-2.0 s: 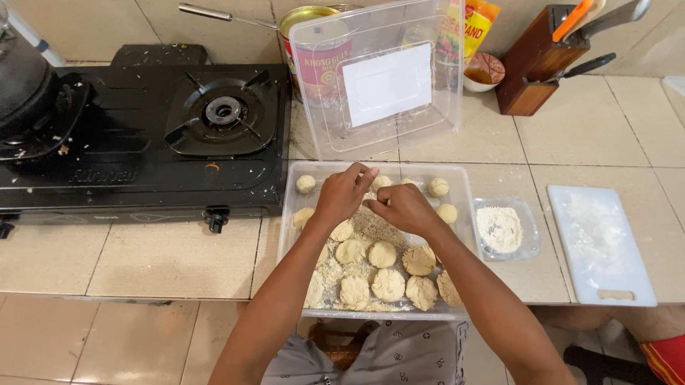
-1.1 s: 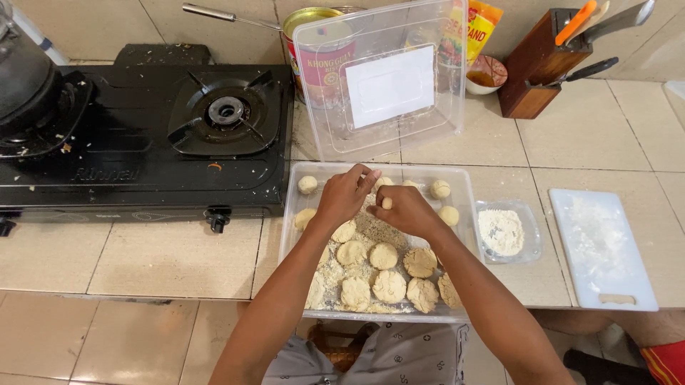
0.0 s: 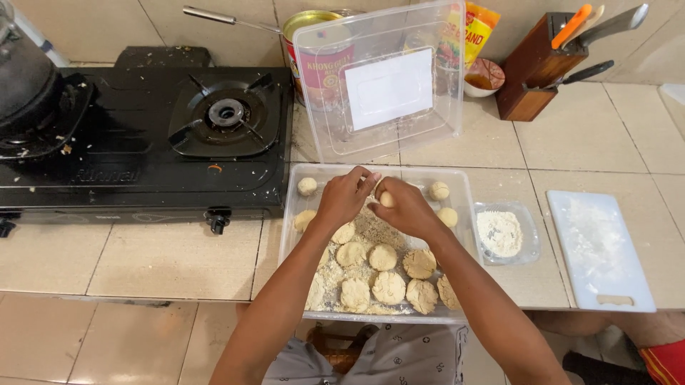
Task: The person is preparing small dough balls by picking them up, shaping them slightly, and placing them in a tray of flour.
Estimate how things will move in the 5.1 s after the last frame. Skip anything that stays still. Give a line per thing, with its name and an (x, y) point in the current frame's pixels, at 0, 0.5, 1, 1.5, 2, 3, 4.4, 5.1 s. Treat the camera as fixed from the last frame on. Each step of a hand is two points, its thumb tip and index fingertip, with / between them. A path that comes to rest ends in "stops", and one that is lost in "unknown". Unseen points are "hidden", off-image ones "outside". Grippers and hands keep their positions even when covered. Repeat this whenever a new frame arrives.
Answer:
small round dough ball: (386, 199) (391, 202) (392, 193) (397, 190) (379, 221) (421, 213) stops
pale flattened dough piece: (344, 232) (344, 232) (344, 232) (344, 232) (344, 232) (344, 232) (349, 213) (344, 205)
left hand: (377, 178)/(371, 184) (376, 177)/(371, 183) (373, 178)/(368, 183) (334, 178)/(332, 182) (327, 178)/(327, 182) (330, 164)/(333, 169) (354, 177)/(364, 189) (344, 186)/(349, 211)
right hand: (370, 208)/(378, 198) (369, 200)/(382, 204) (375, 193)/(380, 192) (387, 195)/(390, 183) (379, 233)/(375, 216) (361, 224)/(358, 209) (344, 225)/(351, 197) (345, 226)/(349, 195)

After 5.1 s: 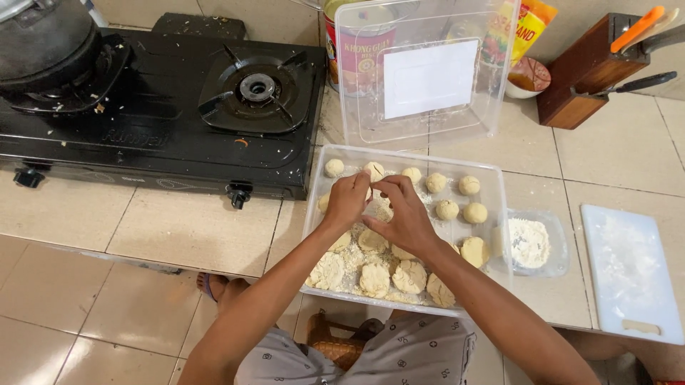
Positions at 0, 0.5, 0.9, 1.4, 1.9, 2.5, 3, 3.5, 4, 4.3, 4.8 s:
pale flattened dough piece: (367, 195) (360, 197) (361, 195) (361, 195) (355, 199) (355, 197) (355, 197) (355, 198) (364, 178) (356, 192) (368, 190)
left hand: (369, 175)/(371, 202) (374, 176)/(375, 181) (374, 175)/(373, 186) (373, 170)/(367, 179) (372, 170)/(367, 180) (358, 172)/(362, 183) (368, 179)/(364, 166) (362, 166)/(365, 185) (374, 158)/(368, 157) (375, 157)/(371, 166) (365, 165)/(368, 168)
right hand: (366, 216)/(374, 184) (377, 199)/(382, 179) (378, 199)/(380, 185) (383, 195)/(383, 185) (380, 198)/(381, 194) (381, 199)/(380, 196) (380, 201)/(379, 199) (379, 201)/(379, 197) (390, 189)/(392, 188) stops

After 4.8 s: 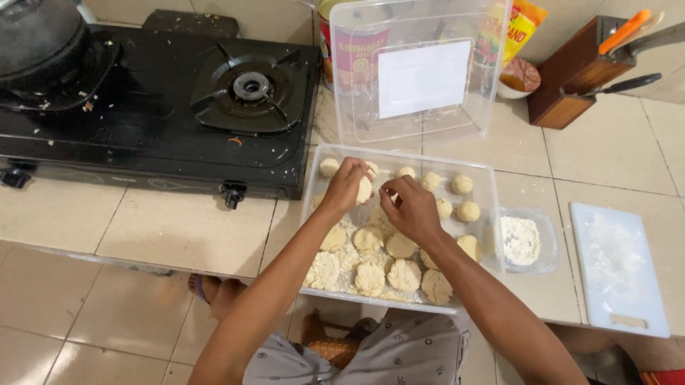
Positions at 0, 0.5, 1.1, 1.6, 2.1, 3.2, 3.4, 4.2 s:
pale flattened dough piece: (363, 189) (376, 191) (381, 199) (382, 200) (382, 205) (386, 197) (382, 197) (381, 192)
left hand: (360, 164)/(363, 167) (377, 160)/(373, 181) (402, 199)/(382, 210) (395, 192)/(380, 209) (389, 188)/(369, 221) (400, 195)/(379, 218) (401, 207)/(380, 215) (397, 198)/(366, 201)
right hand: (382, 192)/(383, 189) (371, 204)/(379, 176) (372, 215)/(381, 187) (376, 212)/(393, 206) (367, 214)/(385, 199) (385, 203)/(397, 203) (389, 204)/(396, 206) (376, 211)/(394, 205)

